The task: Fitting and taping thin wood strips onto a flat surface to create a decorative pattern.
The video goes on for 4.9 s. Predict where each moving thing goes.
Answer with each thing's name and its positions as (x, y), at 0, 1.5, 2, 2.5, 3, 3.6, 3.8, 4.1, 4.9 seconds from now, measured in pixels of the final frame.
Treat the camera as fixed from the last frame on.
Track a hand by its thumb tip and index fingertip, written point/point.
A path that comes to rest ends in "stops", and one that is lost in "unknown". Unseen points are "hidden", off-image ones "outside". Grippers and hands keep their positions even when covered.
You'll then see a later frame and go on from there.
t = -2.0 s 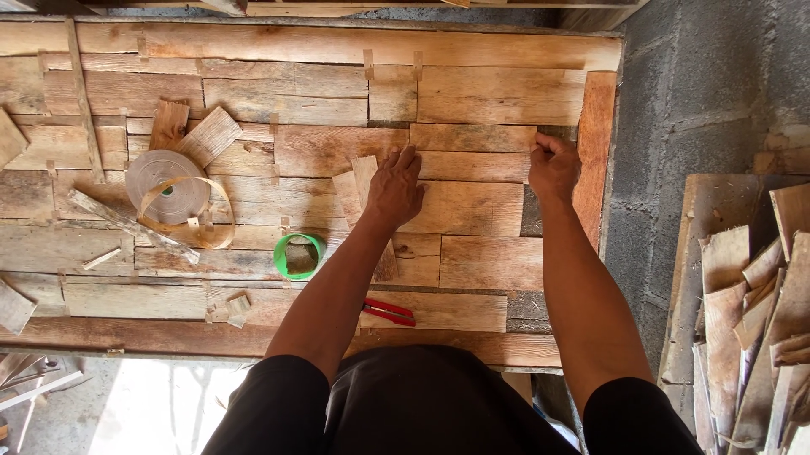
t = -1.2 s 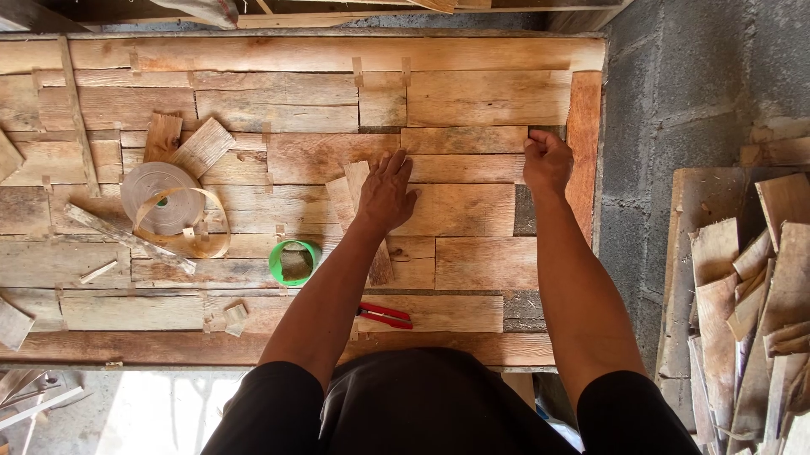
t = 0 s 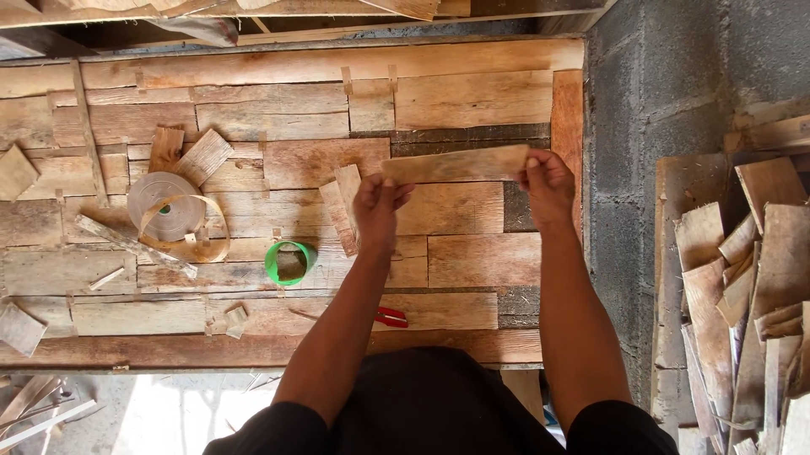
thin light wood strip: (454, 166) (458, 154) (487, 133) (493, 124) stops
left hand: (391, 180)/(395, 181) (390, 171)/(393, 166) (425, 141)/(427, 140) (430, 134)/(429, 134) (431, 140)/(427, 141) (430, 138)/(428, 141) (427, 141)/(420, 132) stops
right hand: (526, 161)/(527, 155) (585, 166)/(586, 145) (556, 149)/(549, 129) (551, 150)/(548, 130) (555, 152)/(550, 132) stops

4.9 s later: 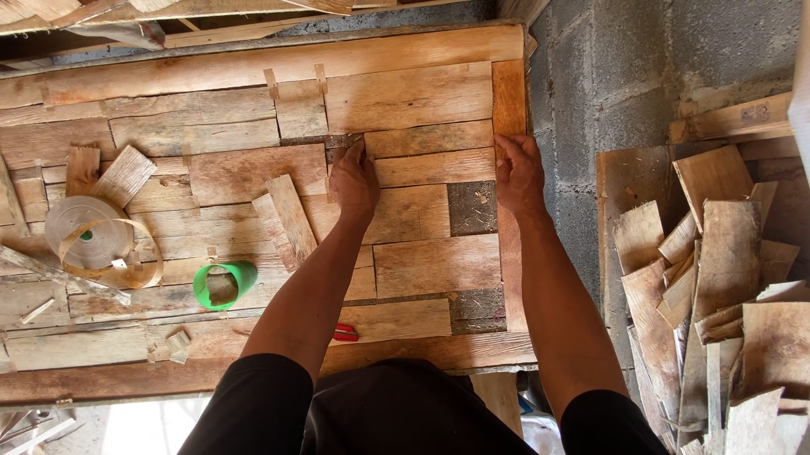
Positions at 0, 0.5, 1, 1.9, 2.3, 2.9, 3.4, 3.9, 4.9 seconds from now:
thin light wood strip: (428, 139) (409, 143) stops
red utility knife: (343, 332) (343, 332) (343, 332) (321, 326) (324, 330) (315, 334) (233, 344) (243, 335) (261, 320)
roll of brown paper tape: (87, 233) (87, 233) (87, 233) (87, 233) (87, 233) (69, 272) (47, 290) (53, 287) (62, 280)
left hand: (368, 156)/(359, 144) (383, 222)/(383, 222) (300, 363)/(299, 370) (191, 344)/(196, 340) (153, 304)/(153, 297) (165, 322)/(162, 317) (191, 359)/(172, 341) (202, 361)/(191, 339) (212, 351)/(206, 333)
right hand: (502, 161)/(496, 138) (505, 159)/(499, 132) (521, 153)/(527, 131) (312, 361)/(310, 343) (313, 366)/(313, 351) (297, 368)/(304, 355) (212, 378)/(206, 364) (234, 364)/(218, 358) (256, 354)/(248, 343)

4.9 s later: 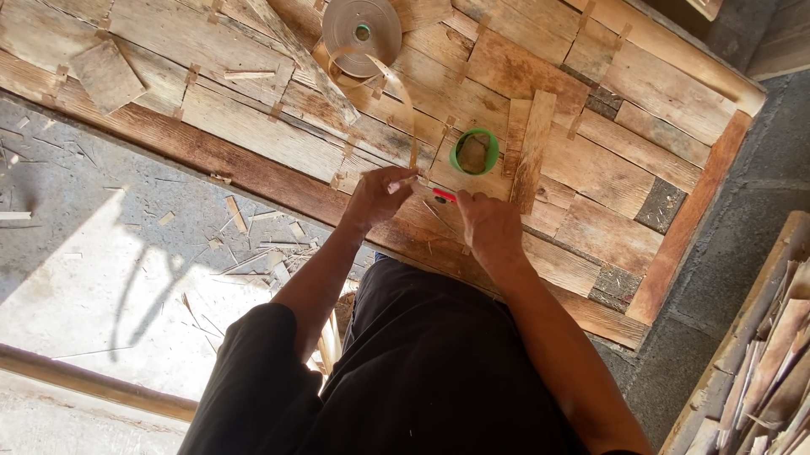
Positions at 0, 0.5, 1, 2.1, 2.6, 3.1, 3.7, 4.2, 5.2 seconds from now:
red utility knife: (445, 195) (458, 200) (459, 197) (464, 202) (467, 207) (466, 209) (463, 207) (451, 207) (487, 211)
left hand: (417, 191)/(418, 173) (407, 179)/(410, 175) (407, 181)/(407, 171) (418, 206)/(427, 199) (422, 204)/(430, 191) (431, 212)/(436, 190) (428, 217)/(437, 190) (428, 219)/(438, 190) (423, 196)/(434, 182)
right hand: (468, 214)/(466, 202) (479, 227)/(475, 203) (479, 223)/(475, 201) (484, 216)/(478, 197) (488, 218)/(481, 203) (492, 220)/(481, 207) (495, 218)/(477, 204) (480, 223)/(468, 207) (514, 233)/(504, 212)

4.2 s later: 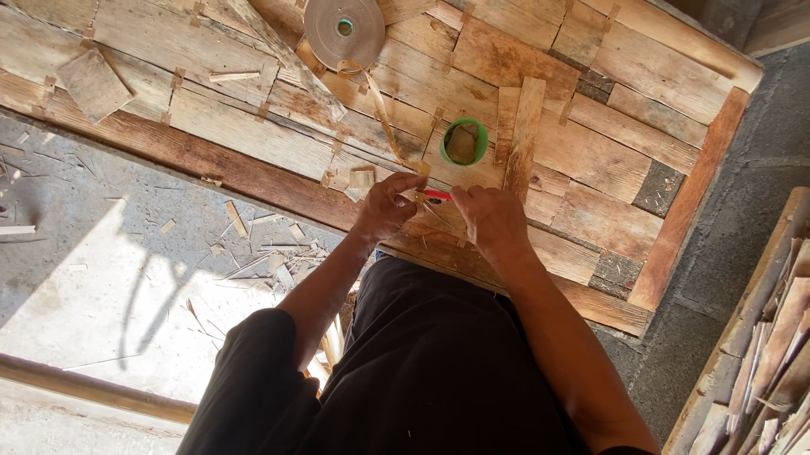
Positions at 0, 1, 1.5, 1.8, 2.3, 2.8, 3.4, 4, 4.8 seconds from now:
red utility knife: (440, 195) (477, 197) (479, 201) (479, 201) (479, 197) (461, 185) (447, 182) (443, 185) (459, 188)
left hand: (418, 207)/(427, 178) (413, 185)/(423, 170) (415, 180)/(418, 171) (410, 179)/(414, 166) (404, 173)/(411, 163) (410, 184)/(414, 163) (415, 195)/(417, 162) (413, 199)/(418, 163) (404, 186)/(410, 168)
right hand: (470, 210)/(457, 193) (505, 218)/(494, 197) (502, 216)/(493, 202) (501, 215)/(494, 201) (498, 212)/(493, 197) (488, 197)/(477, 182) (477, 192)/(461, 178) (473, 197)/(458, 183) (490, 209)/(475, 186)

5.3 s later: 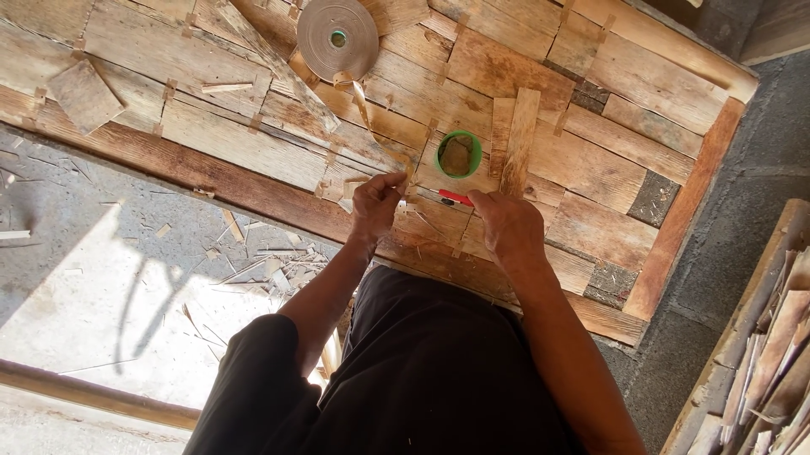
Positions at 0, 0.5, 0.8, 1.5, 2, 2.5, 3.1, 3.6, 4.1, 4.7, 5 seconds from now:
red utility knife: (456, 197) (454, 195) (453, 197) (450, 200) (447, 199) (441, 208) (487, 246) (550, 267) (604, 273) (565, 237) (561, 197)
short piece of brown tape: hidden hidden hidden hidden hidden (417, 192) (405, 195) (410, 200) (412, 200) (437, 208) (442, 219)
left hand: (404, 185)/(406, 177) (414, 194)/(415, 185) (415, 198)/(420, 188) (421, 206)/(421, 184) (422, 207)/(422, 182) (421, 211)/(422, 181) (406, 201)/(409, 179) (414, 200)/(413, 162) (412, 203)/(410, 180) (440, 212)/(437, 197) (444, 223)/(441, 218)
right hand: (487, 213)/(471, 196) (485, 213)/(469, 194) (485, 211)/(468, 194) (481, 210)/(464, 198) (483, 215)/(462, 196) (470, 226)/(462, 209) (511, 263)/(501, 239) (548, 280)/(551, 265) (591, 278)/(599, 274) (558, 244)/(562, 236) (553, 206)/(562, 196)

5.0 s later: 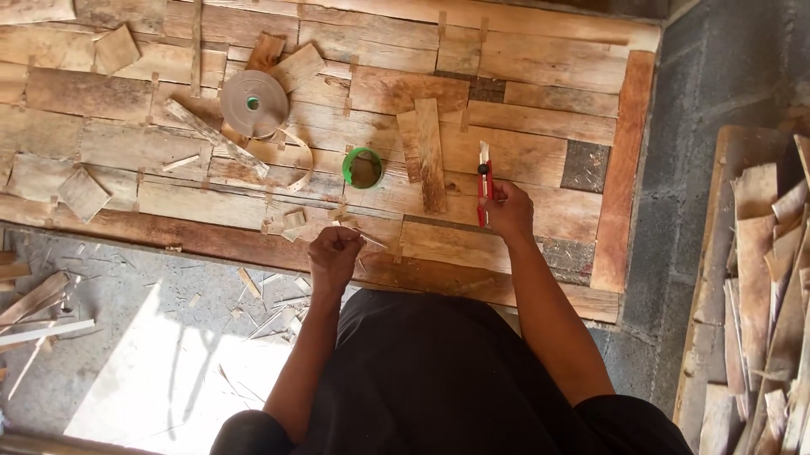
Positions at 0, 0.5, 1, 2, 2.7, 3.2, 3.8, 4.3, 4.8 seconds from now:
red utility knife: (485, 188) (415, 138) (386, 118) (358, 125) stops
short piece of brown tape: (358, 235) (360, 258) (341, 261) (327, 198) (337, 182) (342, 184) (345, 183) (340, 180) (338, 177)
left hand: (361, 238)/(357, 235) (357, 262)/(352, 256) (332, 264)/(331, 259) (321, 198)/(323, 195) (340, 181)/(327, 177) (345, 178)/(320, 177) (331, 180)/(325, 166) (334, 177)/(322, 160) (325, 176)/(315, 158)
right hand: (483, 199)/(491, 187) (415, 152)/(426, 137) (383, 128)/(398, 115) (333, 194)/(335, 194) (337, 182)/(353, 188) (348, 185)/(359, 192) (357, 182)/(361, 182) (365, 195)/(350, 175) (378, 210)/(354, 179)

